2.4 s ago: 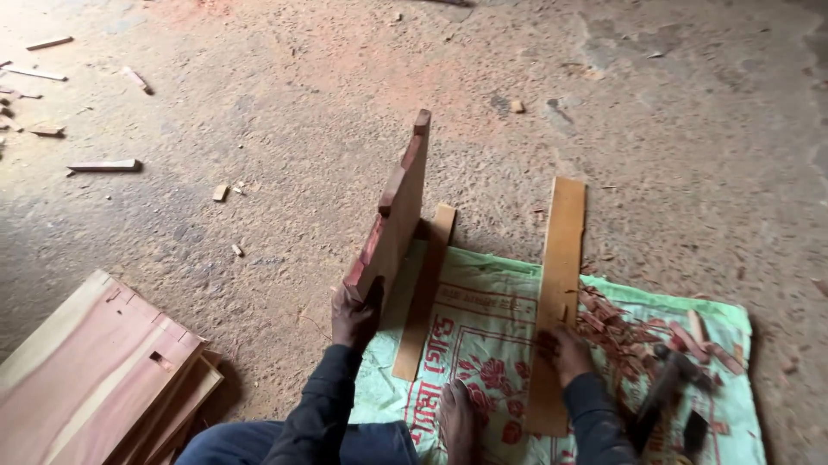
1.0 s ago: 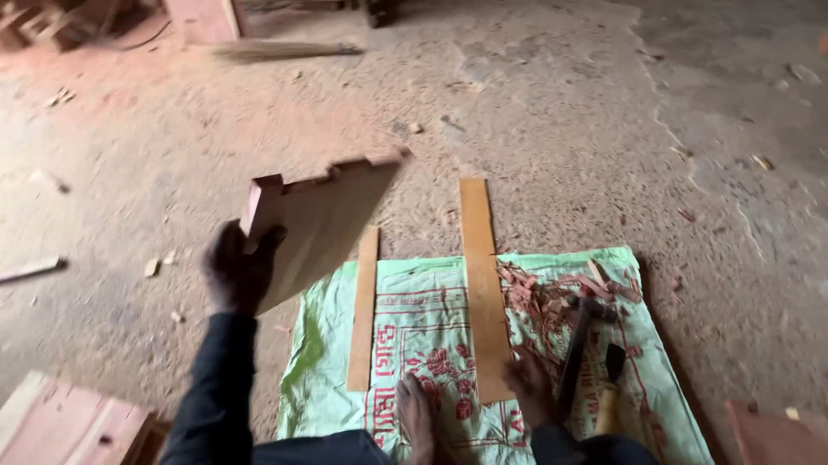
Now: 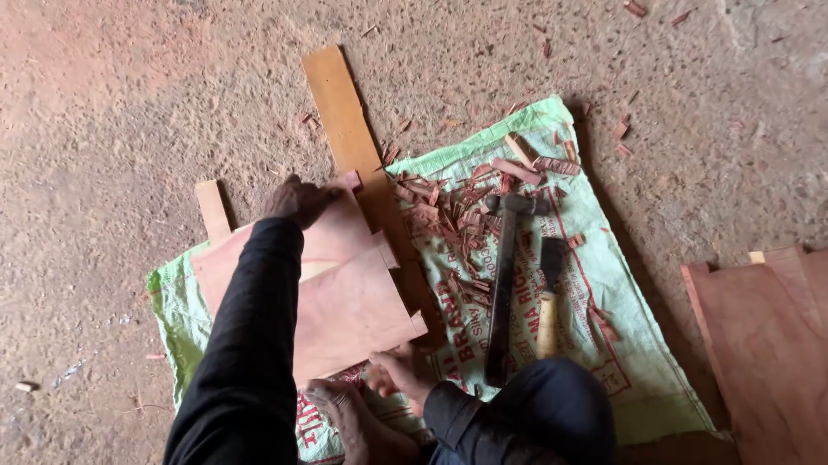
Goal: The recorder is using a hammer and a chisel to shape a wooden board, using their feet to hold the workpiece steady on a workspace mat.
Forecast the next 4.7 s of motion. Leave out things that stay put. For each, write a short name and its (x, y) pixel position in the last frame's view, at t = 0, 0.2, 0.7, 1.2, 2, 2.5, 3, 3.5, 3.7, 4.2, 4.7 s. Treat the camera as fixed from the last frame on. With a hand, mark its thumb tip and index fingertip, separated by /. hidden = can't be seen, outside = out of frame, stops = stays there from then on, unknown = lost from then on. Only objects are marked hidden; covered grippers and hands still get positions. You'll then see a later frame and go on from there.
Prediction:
notched reddish wooden board: (317, 284) (312, 297) (296, 307) (273, 327) stops
wooden-handled chisel: (549, 300) (549, 300) (549, 300) (525, 254) (428, 316) (353, 203) (420, 197) stops
wide yellow-brown wooden slat: (370, 191) (370, 191) (354, 194) (332, 209) stops
left hand: (342, 191)/(322, 202) (341, 233)/(319, 194) (344, 253)/(317, 203) (374, 312)/(374, 274) (446, 353)/(429, 299) (383, 202)/(375, 152) (450, 208)/(437, 198) stops
right hand: (373, 348)/(376, 355) (374, 345)/(385, 344) (399, 323)/(407, 317) (512, 247)/(540, 225) (454, 267)/(441, 256) (454, 269)/(456, 258) (432, 256)/(437, 255) (436, 256)/(438, 259) stops

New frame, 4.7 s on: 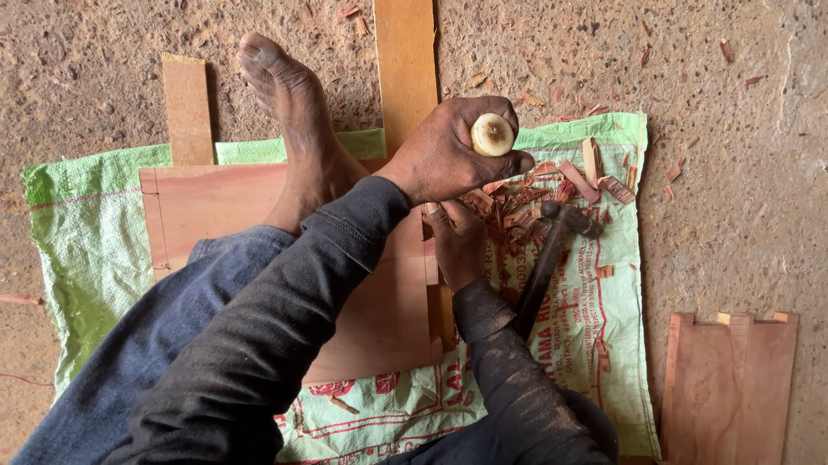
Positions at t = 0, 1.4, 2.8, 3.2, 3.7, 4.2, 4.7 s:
ball-peen hammer: (541, 273) (580, 196) (522, 286) (520, 289) (518, 288) (534, 231) (536, 233)
wooden-handled chisel: (481, 146) (468, 156) (462, 152) (466, 155) (468, 160) (473, 171) (449, 165)
left hand: (535, 171)/(506, 153) (502, 178)/(488, 161) (498, 166)/(479, 161) (509, 167)/(487, 161) (507, 176)/(493, 167) (501, 196)/(501, 176) (481, 192)/(473, 174)
right hand: (431, 201)/(423, 204) (545, 240)/(576, 214) (496, 290)/(505, 273) (494, 292)/(502, 274) (494, 291)/(503, 273) (532, 260)/(558, 235) (527, 273)/(547, 245)

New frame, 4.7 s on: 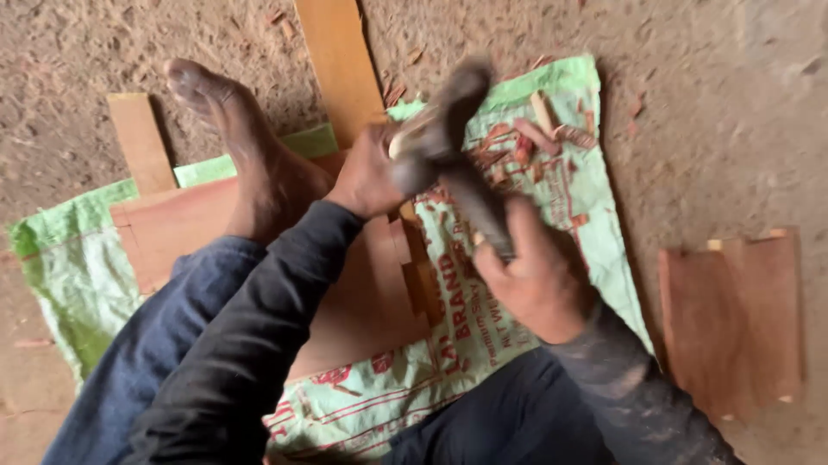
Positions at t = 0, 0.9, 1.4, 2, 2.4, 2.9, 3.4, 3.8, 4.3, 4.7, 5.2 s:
ball-peen hammer: (481, 207) (513, 233) (493, 209) (525, 234) (514, 245) (575, 234) (466, 228) (509, 241) (513, 241) (474, 237) (457, 246)
wooden-handled chisel: (396, 152) (417, 152) (417, 159) (410, 151) (418, 159) (422, 174) (403, 183) (418, 164) (421, 175) (418, 189) (399, 202)
left hand: (433, 174)/(423, 157) (453, 166)/(440, 157) (455, 180)/(451, 153) (450, 164)/(433, 159) (453, 172)/(439, 163) (458, 191)/(446, 169) (438, 207)/(439, 177) (451, 176)/(438, 165) (455, 190)/(445, 172) (456, 213)/(444, 189) (427, 221)/(409, 187)
right hand: (483, 247)/(498, 216) (489, 269)/(507, 246) (501, 246)/(516, 220) (492, 272)/(513, 248) (487, 284)/(505, 259) (509, 251)/(533, 233) (484, 260)/(499, 231) (495, 275)/(515, 256) (496, 275)/(519, 256) (489, 266)/(505, 237) (468, 278)/(481, 248)

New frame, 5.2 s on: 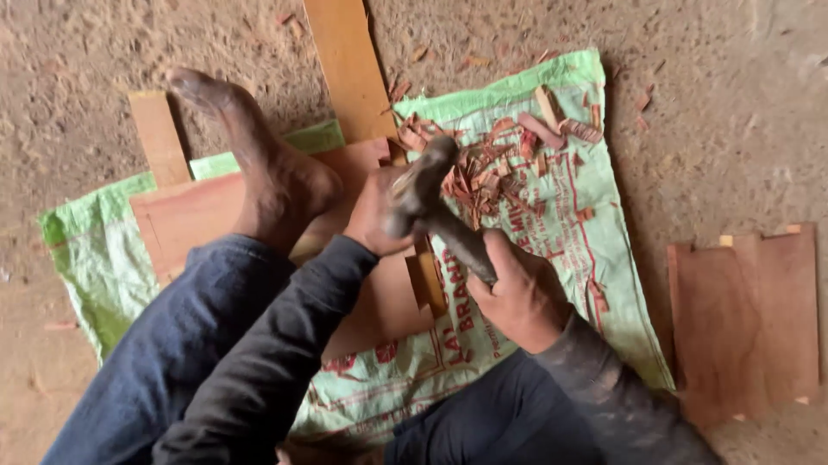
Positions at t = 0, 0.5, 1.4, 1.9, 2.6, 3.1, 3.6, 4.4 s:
ball-peen hammer: (459, 239) (486, 235) (490, 229) (449, 217) (477, 204) (443, 200) (487, 180) (448, 176)
wooden-handled chisel: (399, 196) (366, 195) (366, 159) (356, 173) (345, 148) (313, 125) (348, 123) (336, 126)
left hand: (427, 214)/(408, 181) (414, 175)/(393, 170) (424, 164)/(405, 160) (408, 203)/(398, 157) (403, 154)/(389, 151) (379, 114)/(367, 112) (404, 129)/(395, 124) (393, 164)/(378, 118)
right hand: (471, 271)/(483, 240) (466, 242)/(473, 228) (467, 235)/(475, 221) (474, 251)/(486, 218) (470, 236)/(487, 220) (448, 232)/(462, 212) (484, 213)/(501, 191) (463, 221)/(478, 182)

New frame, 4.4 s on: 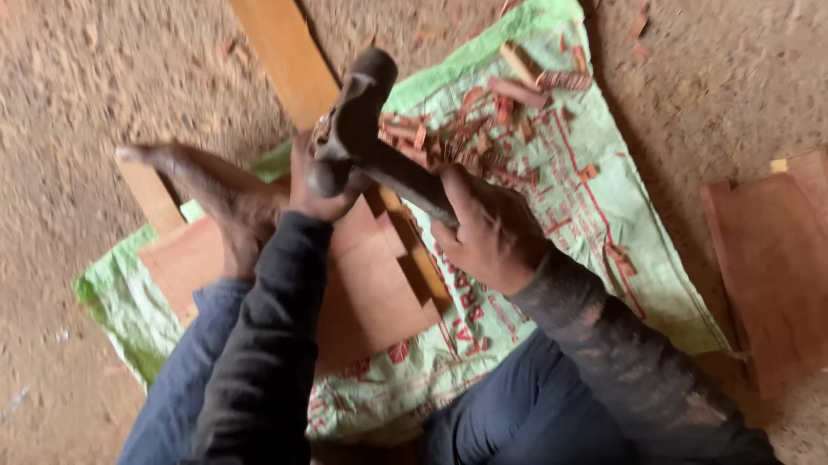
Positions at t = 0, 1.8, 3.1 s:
notched reddish wooden board: (298, 278) (285, 282) (112, 379)
ball-peen hammer: (408, 178) (554, 246) (554, 246)
wooden-handled chisel: (323, 145) (512, 320) (512, 320)
left hand: (369, 173)/(347, 131) (255, 348)/(225, 341) (210, 351)/(226, 329)
right hand: (438, 220)/(442, 177) (417, 263)/(417, 239) outside

